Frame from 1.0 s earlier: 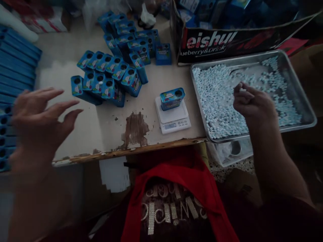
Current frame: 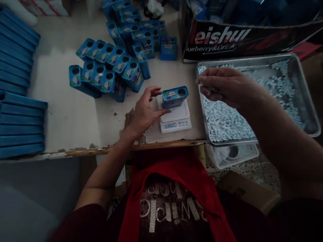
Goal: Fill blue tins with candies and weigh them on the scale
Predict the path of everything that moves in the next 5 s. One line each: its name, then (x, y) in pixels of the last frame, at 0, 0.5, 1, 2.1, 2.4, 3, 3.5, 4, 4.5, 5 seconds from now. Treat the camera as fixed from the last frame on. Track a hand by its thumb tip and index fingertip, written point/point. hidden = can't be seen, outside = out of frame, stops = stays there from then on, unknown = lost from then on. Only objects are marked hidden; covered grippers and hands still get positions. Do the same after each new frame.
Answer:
blue candy tin: (175, 97) (175, 97) (175, 97) (51, 90) (18, 88) (18, 91) stops
blue candy tin: (112, 85) (112, 85) (112, 85) (113, 86) (117, 91) (172, 103) stops
handful of pale blue candies: (211, 89) (191, 87) (228, 103) hidden hidden hidden hidden hidden hidden hidden
handful of pale blue candies: hidden hidden hidden hidden hidden hidden hidden hidden (222, 111) (197, 91)
left hand: (173, 111)/(161, 89) (169, 106)/(159, 87) (170, 106)/(160, 82) unknown
right hand: (193, 81)/(199, 85) (176, 96)/(178, 93) (221, 98)/(225, 94) (118, 78)/(119, 83) (120, 87)/(125, 89) (178, 102)/(182, 104) (214, 120)/(220, 98) (211, 118)/(212, 117) (216, 110)/(219, 106) (185, 99)/(185, 99)

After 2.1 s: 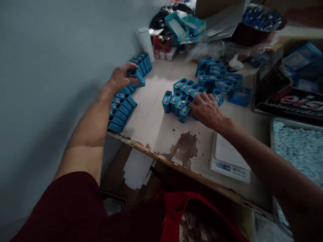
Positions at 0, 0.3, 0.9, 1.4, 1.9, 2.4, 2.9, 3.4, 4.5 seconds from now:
blue candy tin: (151, 102) (136, 96) (143, 100) stops
blue candy tin: (185, 112) (186, 116) (238, 147) (242, 150) stops
handful of pale blue candies: hidden hidden hidden hidden hidden (305, 186) (285, 153) (273, 149) hidden
right hand: (193, 107)/(190, 110) (190, 114)/(193, 117) (247, 150)/(249, 153) (281, 189)/(299, 165) (278, 184)/(280, 184) (294, 180)/(298, 177) (265, 154)/(261, 152) (249, 151)/(251, 147) (268, 152)/(263, 148)

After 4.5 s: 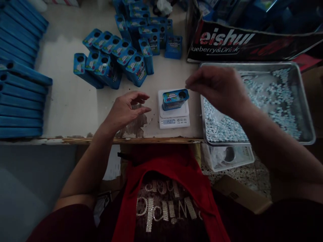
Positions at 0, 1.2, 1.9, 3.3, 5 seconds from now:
blue candy tin: (175, 99) (175, 99) (175, 99) (184, 97) hidden
handful of pale blue candies: hidden (220, 100) (190, 88) hidden hidden
left hand: (152, 109)/(148, 99) (152, 106)/(150, 96) (143, 106)/(142, 97) (182, 106)/(184, 92) unknown
right hand: (184, 90)/(184, 88) (213, 99)/(218, 99) (182, 87)/(186, 85) (196, 81)/(197, 79) (215, 111)/(227, 94)

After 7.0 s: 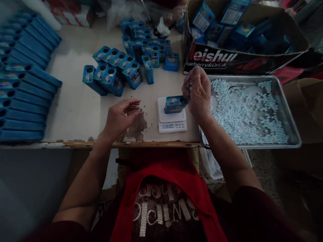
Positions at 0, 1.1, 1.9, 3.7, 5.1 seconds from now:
handful of pale blue candies: (190, 86) (204, 98) (191, 96) hidden (195, 91)
left hand: (143, 112)/(141, 102) (149, 110)/(147, 100) (141, 109)/(139, 98) (148, 110)/(144, 101) (156, 110)/(151, 100)
right hand: (198, 58)/(189, 81) (198, 90)/(201, 95) (176, 105)/(180, 100) unknown

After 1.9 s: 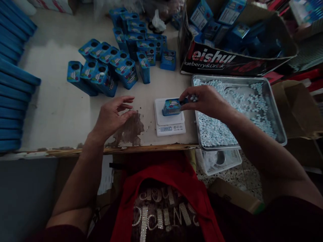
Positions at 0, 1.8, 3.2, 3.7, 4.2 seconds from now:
left hand: (137, 112)/(135, 100) (146, 114)/(140, 103) (155, 113)/(148, 101) (159, 113)/(154, 101) (172, 106)/(178, 98)

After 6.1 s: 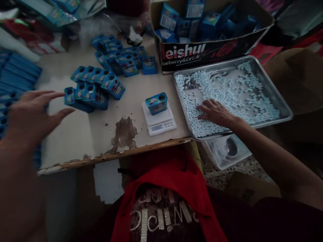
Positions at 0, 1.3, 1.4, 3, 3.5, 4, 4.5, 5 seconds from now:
blue candy tin: (156, 104) (161, 102) (161, 102) (37, 94) (36, 93) (35, 92) (32, 91) (32, 91)
blue candy tin: (114, 87) (114, 87) (114, 87) (147, 98) (157, 103) stops
handful of pale blue candies: hidden hidden hidden hidden hidden hidden (211, 101) (178, 90)
right hand: (198, 116)/(196, 110) (193, 95)/(192, 96) (190, 91)/(188, 92) (149, 96)/(153, 97) (195, 100)/(199, 95) (197, 113)/(199, 113) (204, 95)/(209, 98) (167, 85)/(175, 88)

